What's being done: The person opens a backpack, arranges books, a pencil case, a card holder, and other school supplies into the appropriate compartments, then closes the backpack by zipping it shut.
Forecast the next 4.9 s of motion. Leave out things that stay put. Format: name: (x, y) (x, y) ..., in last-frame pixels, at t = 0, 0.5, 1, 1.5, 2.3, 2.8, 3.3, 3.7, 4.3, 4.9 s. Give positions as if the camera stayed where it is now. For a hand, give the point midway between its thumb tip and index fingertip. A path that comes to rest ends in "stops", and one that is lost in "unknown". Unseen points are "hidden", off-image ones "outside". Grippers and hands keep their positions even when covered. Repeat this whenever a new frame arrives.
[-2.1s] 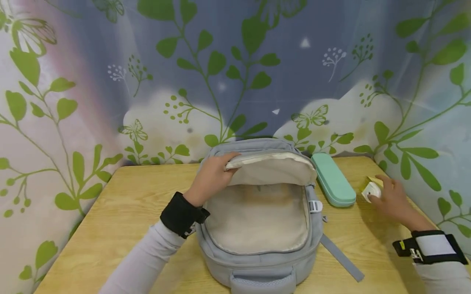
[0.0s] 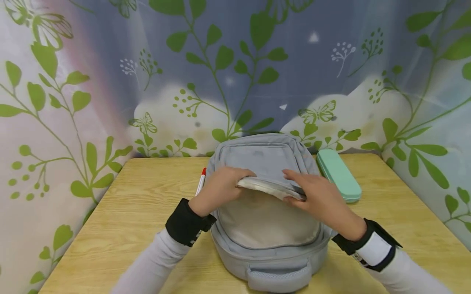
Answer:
mint green pencil case: (339, 176) (339, 176) (339, 176) (339, 176) (339, 176) (339, 176) (339, 176) (339, 176) (335, 174) (354, 158)
white marker with red cap: (201, 183) (201, 183) (205, 177) (182, 205) (164, 204) (166, 204) stops
left hand: (250, 180) (210, 165) (202, 185) (178, 208) (158, 208) (159, 207) unknown
right hand: (279, 183) (279, 187) (277, 186) (277, 179) (277, 180) (278, 180) (278, 182) (280, 182) (326, 176) (361, 162)

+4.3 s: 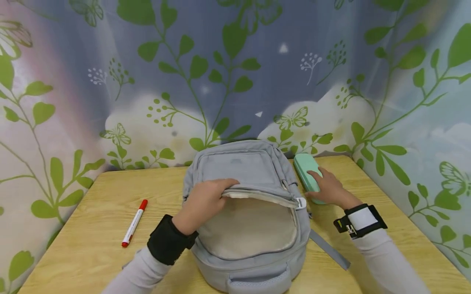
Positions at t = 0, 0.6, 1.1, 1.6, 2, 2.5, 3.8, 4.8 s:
mint green pencil case: (311, 176) (327, 160) (278, 213) (258, 191) (259, 201) hidden hidden hidden
left hand: (234, 186) (234, 180) (230, 158) (230, 166) (227, 184) (226, 228) (189, 209) (208, 258)
right hand: (302, 179) (333, 164) (302, 208) (259, 192) (253, 202) (259, 213) (243, 186) unknown

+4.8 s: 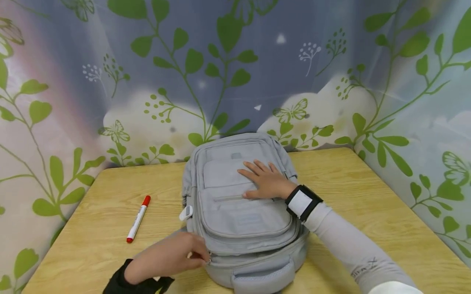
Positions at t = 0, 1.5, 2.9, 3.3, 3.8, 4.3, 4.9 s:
left hand: (208, 254) (234, 253) (223, 247) (224, 246) (231, 213) (247, 177) (247, 177)

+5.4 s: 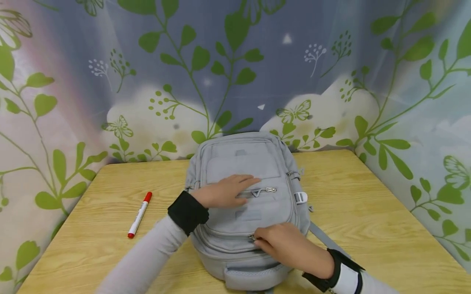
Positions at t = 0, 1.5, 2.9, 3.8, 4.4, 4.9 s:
white marker with red cap: (140, 215) (140, 215) (141, 213) (167, 228) (240, 181) hidden
left hand: (254, 190) (215, 231) (143, 218) (165, 234) (228, 186) (233, 185)
right hand: (256, 240) (260, 219) (267, 223) (274, 203) (265, 151) (267, 177)

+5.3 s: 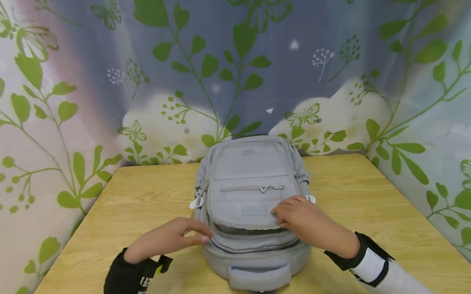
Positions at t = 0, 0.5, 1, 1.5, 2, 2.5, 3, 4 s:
left hand: (214, 228) (209, 186) (205, 203) (230, 237) (256, 243) (252, 234) (245, 230) unknown
right hand: (279, 220) (260, 187) (255, 183) (255, 183) (258, 194) (267, 242) (304, 215) unknown

